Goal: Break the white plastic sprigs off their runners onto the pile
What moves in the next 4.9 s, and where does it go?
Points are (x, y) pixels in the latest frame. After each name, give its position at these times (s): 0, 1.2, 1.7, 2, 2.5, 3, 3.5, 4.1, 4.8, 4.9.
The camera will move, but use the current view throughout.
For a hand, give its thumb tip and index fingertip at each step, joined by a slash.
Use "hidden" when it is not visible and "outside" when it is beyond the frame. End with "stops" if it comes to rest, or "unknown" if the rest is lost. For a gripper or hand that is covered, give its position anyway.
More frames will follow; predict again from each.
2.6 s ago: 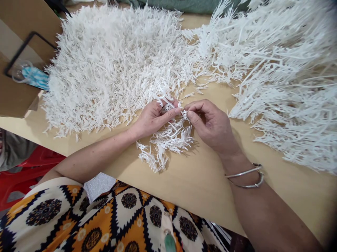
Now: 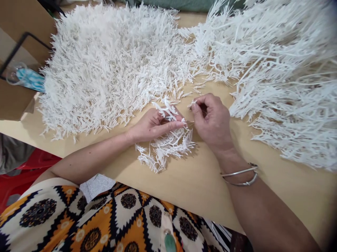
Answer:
white plastic runner with sprigs: (168, 138) (166, 125) (165, 128) (168, 132) (170, 135) (169, 136) (171, 134) (168, 138) (170, 138) (171, 138)
left hand: (185, 122)/(180, 123) (159, 88)/(173, 80) unknown
right hand: (191, 106)/(194, 110) (191, 109)/(184, 101) (185, 113)/(187, 98) (182, 115)/(182, 97) (181, 118)/(180, 109) (182, 116)/(174, 110) (180, 117)/(183, 104) (177, 117)/(176, 113) (185, 112)/(186, 110) (188, 111)/(189, 110)

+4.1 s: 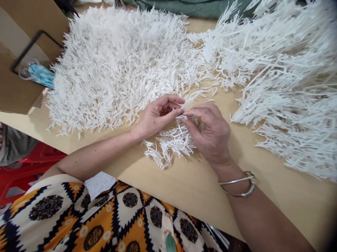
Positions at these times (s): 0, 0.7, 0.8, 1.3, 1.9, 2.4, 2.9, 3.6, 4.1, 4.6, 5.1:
white plastic runner with sprigs: (173, 139) (175, 139) (176, 139) (179, 140) (175, 138) (176, 139) (178, 140) (175, 140) (177, 141) (183, 135) (176, 134)
left hand: (185, 112)/(184, 104) (190, 116)/(184, 102) (189, 117)/(184, 102) (187, 120)/(181, 109) (187, 117)/(177, 106) (190, 118)/(184, 118) (190, 117)/(185, 118) (189, 117)/(180, 118) (191, 121)/(181, 120) (186, 114)/(178, 115) (184, 107)/(170, 107)
right hand: (183, 119)/(182, 115) (191, 115)/(193, 112) (194, 113)/(196, 113) (224, 99)/(232, 103) (188, 116)/(189, 114) (195, 114)/(193, 115) (200, 108)/(202, 115) (187, 120)/(188, 105) (198, 108)/(198, 117) (217, 104)/(235, 83) (192, 117)/(190, 106)

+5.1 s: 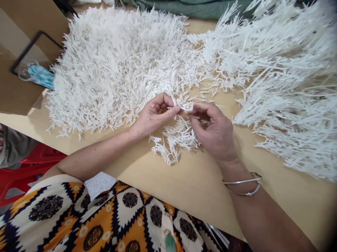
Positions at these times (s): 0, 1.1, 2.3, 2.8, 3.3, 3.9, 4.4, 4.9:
white plastic runner with sprigs: (177, 134) (185, 134) (184, 137) (180, 133) (181, 131) (180, 134) (182, 137) (179, 136)
left hand: (184, 108)/(171, 108) (186, 117)/(175, 117) (191, 121)/(180, 119) (187, 111)/(180, 112) (178, 101)/(164, 105) (189, 116)/(181, 120) (190, 117)/(180, 125) (188, 113)/(180, 119)
right hand: (192, 117)/(191, 107) (224, 99)/(224, 107) (230, 99)/(241, 90) (196, 112)/(194, 112) (206, 109)/(214, 113) (200, 110)/(211, 111) (207, 106)/(208, 115) (226, 103)/(215, 98)

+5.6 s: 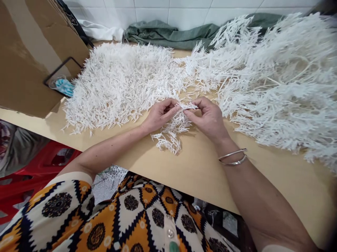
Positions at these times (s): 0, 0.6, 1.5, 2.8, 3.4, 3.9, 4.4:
right hand: (185, 111)/(190, 109) (190, 108)/(197, 93) (184, 110)/(185, 109) (187, 107)/(193, 109) (192, 103)/(190, 97) (186, 108)/(187, 102) (185, 109)/(190, 107)

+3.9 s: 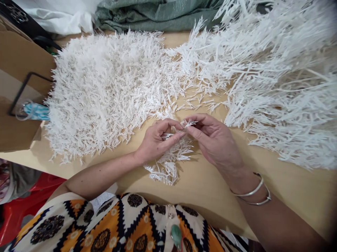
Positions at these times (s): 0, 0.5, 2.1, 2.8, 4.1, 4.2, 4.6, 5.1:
left hand: (186, 134)/(181, 132) (186, 133)/(183, 131) (180, 135)/(174, 138) (182, 136)/(182, 135) (182, 135)/(178, 137) (182, 134)/(178, 138) (179, 137)/(177, 140) (175, 127)/(176, 128)
right hand: (186, 127)/(186, 119) (184, 131)/(190, 130) (224, 106)/(226, 113) (190, 124)/(188, 129) (185, 132)/(181, 131) (185, 131)/(182, 131) (218, 111)/(214, 105) (179, 134)/(176, 131)

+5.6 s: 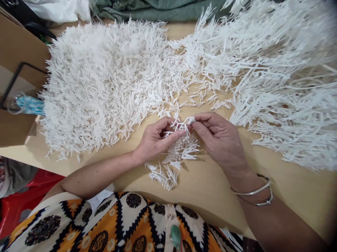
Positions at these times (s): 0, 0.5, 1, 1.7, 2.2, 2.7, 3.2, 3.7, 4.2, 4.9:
white plastic runner with sprigs: (175, 153) (175, 153) (174, 155) (174, 155) (172, 156) (174, 161) (175, 158) (175, 159) (175, 158) (176, 167)
left hand: (187, 135)/(180, 131) (185, 136)/(176, 139) (183, 134)/(173, 137) (183, 134)/(172, 138) (177, 129)/(175, 133) (180, 133)/(175, 137) (181, 134)/(176, 136) (181, 133)/(175, 136) (181, 134)/(176, 136) (185, 145)/(179, 148)
right hand: (190, 124)/(189, 121) (195, 121)/(194, 125) (192, 121)/(193, 125) (190, 125)/(189, 123) (190, 124)/(188, 125) (204, 114)/(203, 101) (191, 124)/(187, 123) (196, 123)/(190, 123) (192, 123)/(188, 124) (208, 114)/(207, 118)

